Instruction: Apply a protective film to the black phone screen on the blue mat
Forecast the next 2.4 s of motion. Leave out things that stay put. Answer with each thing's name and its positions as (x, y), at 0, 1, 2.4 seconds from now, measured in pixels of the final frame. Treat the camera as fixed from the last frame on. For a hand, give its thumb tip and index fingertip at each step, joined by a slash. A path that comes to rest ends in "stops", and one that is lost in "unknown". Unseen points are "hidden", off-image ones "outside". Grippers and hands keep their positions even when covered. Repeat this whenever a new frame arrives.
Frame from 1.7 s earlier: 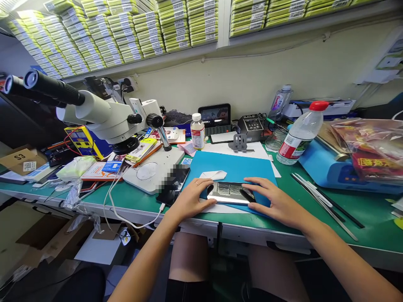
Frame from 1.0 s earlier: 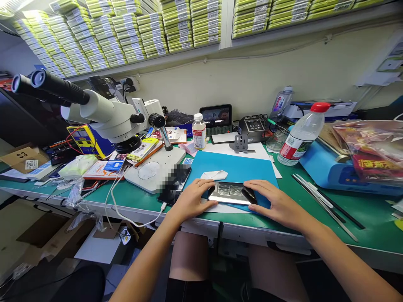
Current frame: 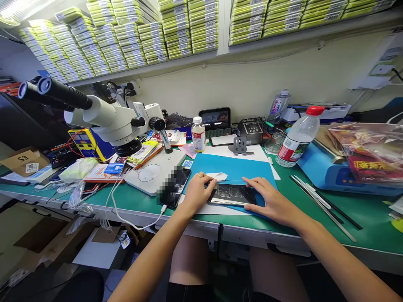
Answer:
left hand: (215, 180)/(216, 182) (217, 202)/(213, 183) (212, 186)/(211, 178)

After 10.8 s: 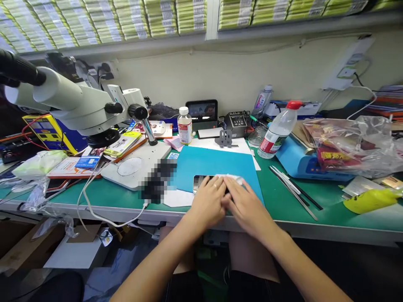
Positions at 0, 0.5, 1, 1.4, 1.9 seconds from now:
white wiping cloth: (230, 180) (230, 179) (211, 185) (219, 189) (234, 179)
left hand: (228, 197)/(231, 184) (234, 199)/(232, 183) (207, 204)/(210, 186) (217, 209)/(219, 190) (237, 197)/(236, 182)
right hand: (222, 200)/(221, 180) (221, 205)/(223, 180) (190, 211)/(201, 183) (202, 220)/(210, 188) (222, 203)/(227, 179)

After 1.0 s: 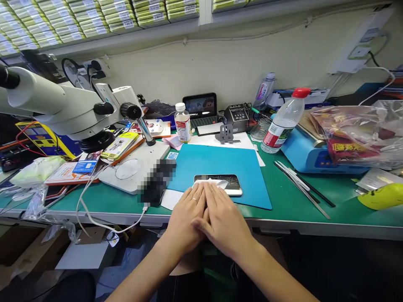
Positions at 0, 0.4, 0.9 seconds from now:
white wiping cloth: (213, 184) (221, 188) (237, 176)
left hand: (209, 205)/(212, 185) (220, 210)/(221, 189) (241, 196)/(240, 179)
right hand: (191, 214)/(202, 182) (204, 224)/(212, 188) (225, 203)/(230, 176)

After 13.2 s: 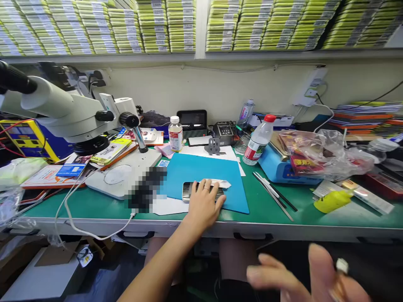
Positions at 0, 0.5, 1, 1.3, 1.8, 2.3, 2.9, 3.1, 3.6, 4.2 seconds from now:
white wiping cloth: (218, 184) (216, 189) (217, 193) (215, 185) (211, 180) (197, 188) (195, 182) (196, 190) (213, 189) (220, 182)
left hand: (224, 195)/(219, 183) (223, 204)/(217, 189) (227, 208)/(220, 191) (225, 204)/(220, 182) (219, 205)/(217, 184) (199, 203)/(198, 185) (196, 203)/(197, 185) (198, 207)/(199, 189) (220, 204)/(218, 187) (226, 201)/(225, 184)

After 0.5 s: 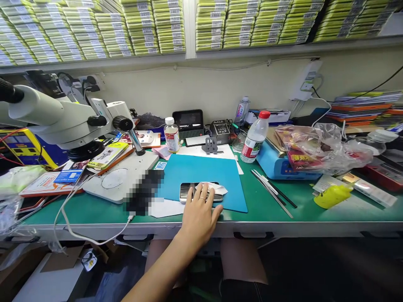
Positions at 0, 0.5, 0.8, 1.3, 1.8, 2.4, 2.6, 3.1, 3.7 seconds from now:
white wiping cloth: (213, 189) (214, 192) (212, 185) (208, 180) (194, 189) (191, 183) (193, 190) (210, 189) (217, 181)
left hand: (220, 204)/(214, 188) (225, 208)/(217, 191) (223, 204)/(217, 182) (217, 205)/(214, 184) (197, 204)/(195, 186) (194, 203)/(194, 185) (195, 208)/(196, 190) (217, 203)/(216, 186) (223, 200)/(222, 184)

